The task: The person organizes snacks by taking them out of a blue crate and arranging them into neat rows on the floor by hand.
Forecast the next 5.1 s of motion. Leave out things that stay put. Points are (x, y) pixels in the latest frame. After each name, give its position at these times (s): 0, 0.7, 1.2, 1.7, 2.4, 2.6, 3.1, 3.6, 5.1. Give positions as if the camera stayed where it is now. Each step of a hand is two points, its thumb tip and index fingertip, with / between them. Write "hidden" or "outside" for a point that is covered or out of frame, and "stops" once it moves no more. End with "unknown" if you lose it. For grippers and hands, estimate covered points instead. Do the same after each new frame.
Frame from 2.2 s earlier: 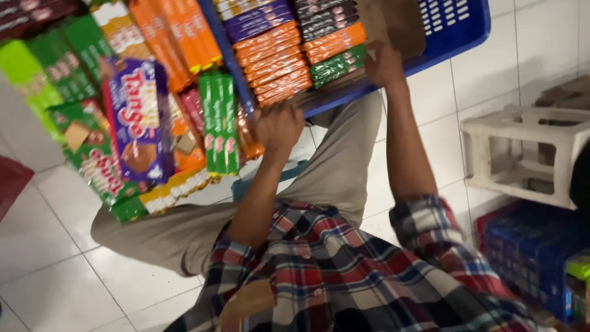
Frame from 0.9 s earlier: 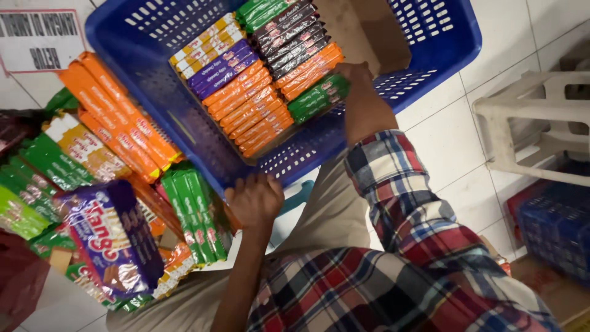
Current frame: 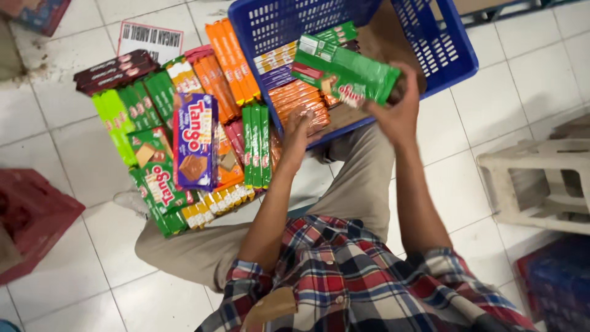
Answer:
green Tango wafer bundle: (345, 74) (243, 101) (251, 111) (248, 125) (248, 122) (249, 121) (248, 120) (247, 123) (170, 86)
purple Tango wafer bundle: (195, 141) (195, 141) (195, 141) (193, 122) (198, 67) (203, 65) (207, 72) (203, 77) (203, 77)
left hand: (309, 115)/(305, 108) (265, 116)/(209, 84) (269, 124)/(236, 109) (214, 144)/(170, 121) (187, 58)/(170, 50) (193, 60)/(180, 52) (206, 77)/(209, 75) (218, 122)/(198, 110) (174, 181)/(152, 169)
right hand: (363, 102)/(389, 66) (327, 145)/(340, 120) (319, 154)/(327, 130) (284, 138)/(283, 119) (246, 138)/(245, 115) (243, 141)/(245, 118) (245, 140)/(244, 117) (244, 140)/(243, 117) (154, 73)/(151, 31)

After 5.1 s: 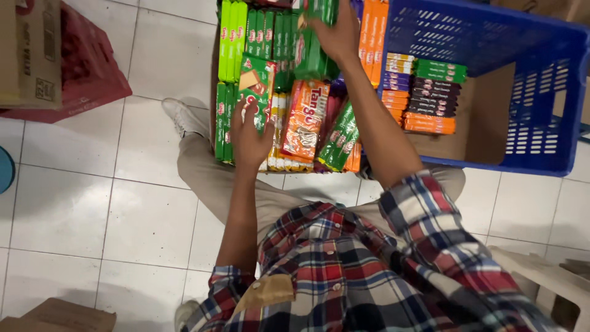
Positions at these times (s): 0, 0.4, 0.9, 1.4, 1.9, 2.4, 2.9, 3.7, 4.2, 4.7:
green Tango wafer bundle: (316, 37) (319, 21) (318, 37) stops
green Tango wafer bundle: (255, 94) (255, 96) (255, 96) (250, 88) (280, 67) (287, 55) (292, 57) (287, 40) stops
green Tango wafer bundle: (341, 136) (341, 136) (341, 136) (341, 136) (341, 136) (341, 136) (341, 136) (354, 130) (354, 129) (227, 47)
orange Tango wafer bundle: (305, 120) (305, 120) (305, 120) (305, 120) (305, 120) (306, 133) (307, 127) (301, 124) (305, 129) (302, 124)
left hand: (269, 122)/(258, 101) (264, 127)/(253, 112) (264, 129)/(253, 111) (271, 116)/(239, 84) (271, 107)/(257, 82) (281, 148)/(276, 129) (293, 148)/(287, 129) (309, 143)/(310, 133) (344, 132)/(330, 111) (240, 61)/(194, 34)
right hand: (311, 17)/outside (301, 30)/outside (299, 55)/(312, 17) (318, 92)/(329, 69) (278, 71)/(296, 21) (275, 31)/(278, 18) (281, 44)/(288, 18) (324, 137)/(344, 107) (360, 147)/(375, 110) (297, 130)/(301, 106)

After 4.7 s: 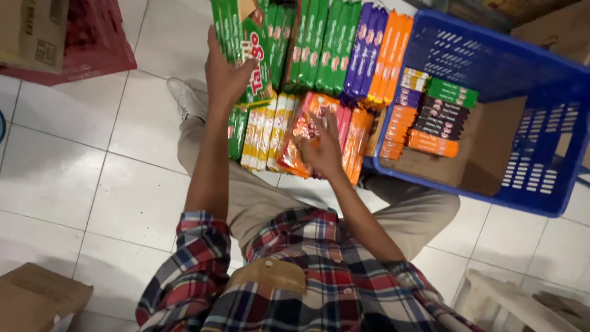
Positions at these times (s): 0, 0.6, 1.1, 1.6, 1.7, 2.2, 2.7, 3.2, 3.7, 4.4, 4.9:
green Tango wafer bundle: (244, 48) (277, 27) (278, 34) (269, 38) stops
orange Tango wafer bundle: (309, 134) (309, 130) (308, 133) (313, 148) (307, 154) (226, 90) (239, 4) (243, 8) (244, 23) (249, 43) (249, 43)
left hand: (256, 63)/(212, 29) (290, 42)/(269, 15) (297, 60)/(294, 32) (297, 152)/(286, 133) (306, 159)/(294, 135) (244, 99)/(216, 75) (257, 15)/outside (270, 35)/(261, 4) (269, 53)/(260, 25) (390, 166)/(392, 156) (401, 160)/(392, 152)
right hand: (303, 138)/(310, 115) (291, 143)/(300, 118) (277, 141)/(294, 113) (309, 159)/(334, 124) (309, 163)/(329, 126) (301, 110)/(313, 79) (280, 68)/(288, 41) (277, 67)/(283, 42) (279, 79)/(284, 53) (402, 162)/(410, 163) (439, 148)/(447, 155)

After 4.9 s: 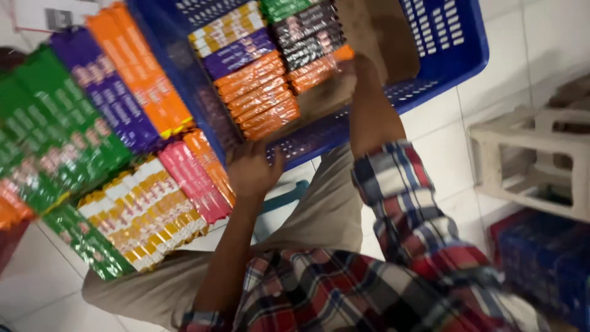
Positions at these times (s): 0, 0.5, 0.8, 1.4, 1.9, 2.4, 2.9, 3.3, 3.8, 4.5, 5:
orange Tango wafer bundle: (321, 69) (314, 77) (318, 83) (337, 67) (216, 194) outside outside outside outside outside hidden
left hand: (277, 149)/(265, 146) (273, 148)/(262, 157) (274, 150)/(262, 152) (273, 158)/(260, 157) (239, 214)/(179, 145) outside outside outside outside (229, 160)/(221, 142) (253, 162)/(247, 159)
right hand: (337, 65)/(353, 61) (330, 50)/(346, 59) (342, 67)/(359, 74) (335, 69)/(358, 30) (245, 213)/(233, 153) (79, 153)/(66, 101) (75, 149)/(72, 114) (81, 147)/(70, 111) (77, 152)/(69, 113) (238, 140)/(240, 122) (286, 115)/(295, 109)

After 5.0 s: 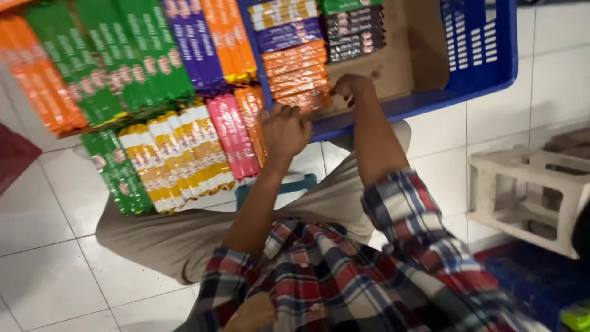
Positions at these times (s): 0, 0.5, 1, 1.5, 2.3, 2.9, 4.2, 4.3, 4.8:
orange Tango wafer bundle: (303, 100) (302, 99) (307, 99) (343, 92) (252, 141) (265, 128) (251, 121) stops
left hand: (305, 120)/(299, 116) (305, 112)/(302, 99) (305, 114)/(298, 113) (308, 111)/(306, 107) (258, 131)/(226, 103) (273, 110)/(241, 90) (341, 124)/(317, 125) (340, 124)/(317, 125) (338, 128)/(317, 122)
right hand: (331, 93)/(338, 91) (312, 83)/(321, 92) (318, 87)/(317, 90) (346, 99)/(366, 67) (319, 189)/(332, 169) (319, 184)/(324, 167) (300, 81)/(295, 66) (299, 80)/(293, 67) (310, 94)/(305, 66)

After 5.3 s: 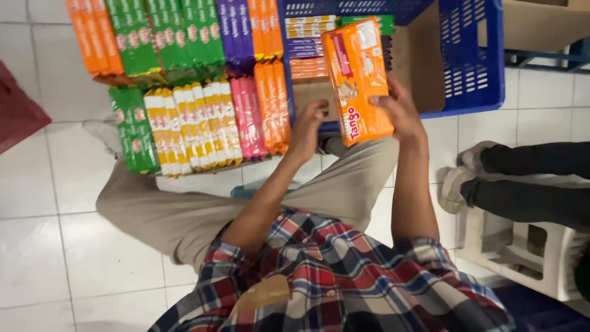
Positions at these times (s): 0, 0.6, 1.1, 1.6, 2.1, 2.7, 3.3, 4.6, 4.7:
orange Tango wafer bundle: (358, 81) (220, 105) (235, 105) (242, 102) (236, 103) (236, 103) (236, 103) (236, 103) hidden
orange Tango wafer bundle: (308, 67) (308, 67) (308, 67) (308, 67) (308, 67) (308, 67) (305, 66) (293, 109) (247, 122)
left hand: (322, 114)/(325, 102) (239, 119)/(191, 97) (255, 118)/(222, 95) (271, 114)/(254, 89) (291, 118)/(286, 90) (320, 112)/(317, 121) (321, 115)/(314, 116) (292, 119)/(281, 95) (258, 133)/(233, 104)
right hand: (366, 100)/(367, 73) (309, 123)/(319, 104) (305, 132)/(312, 115) (298, 137)/(308, 115) (305, 123)/(307, 114) (350, 93)/(354, 83) (304, 76)/(302, 62) (314, 120)/(318, 94) (288, 134)/(290, 106)

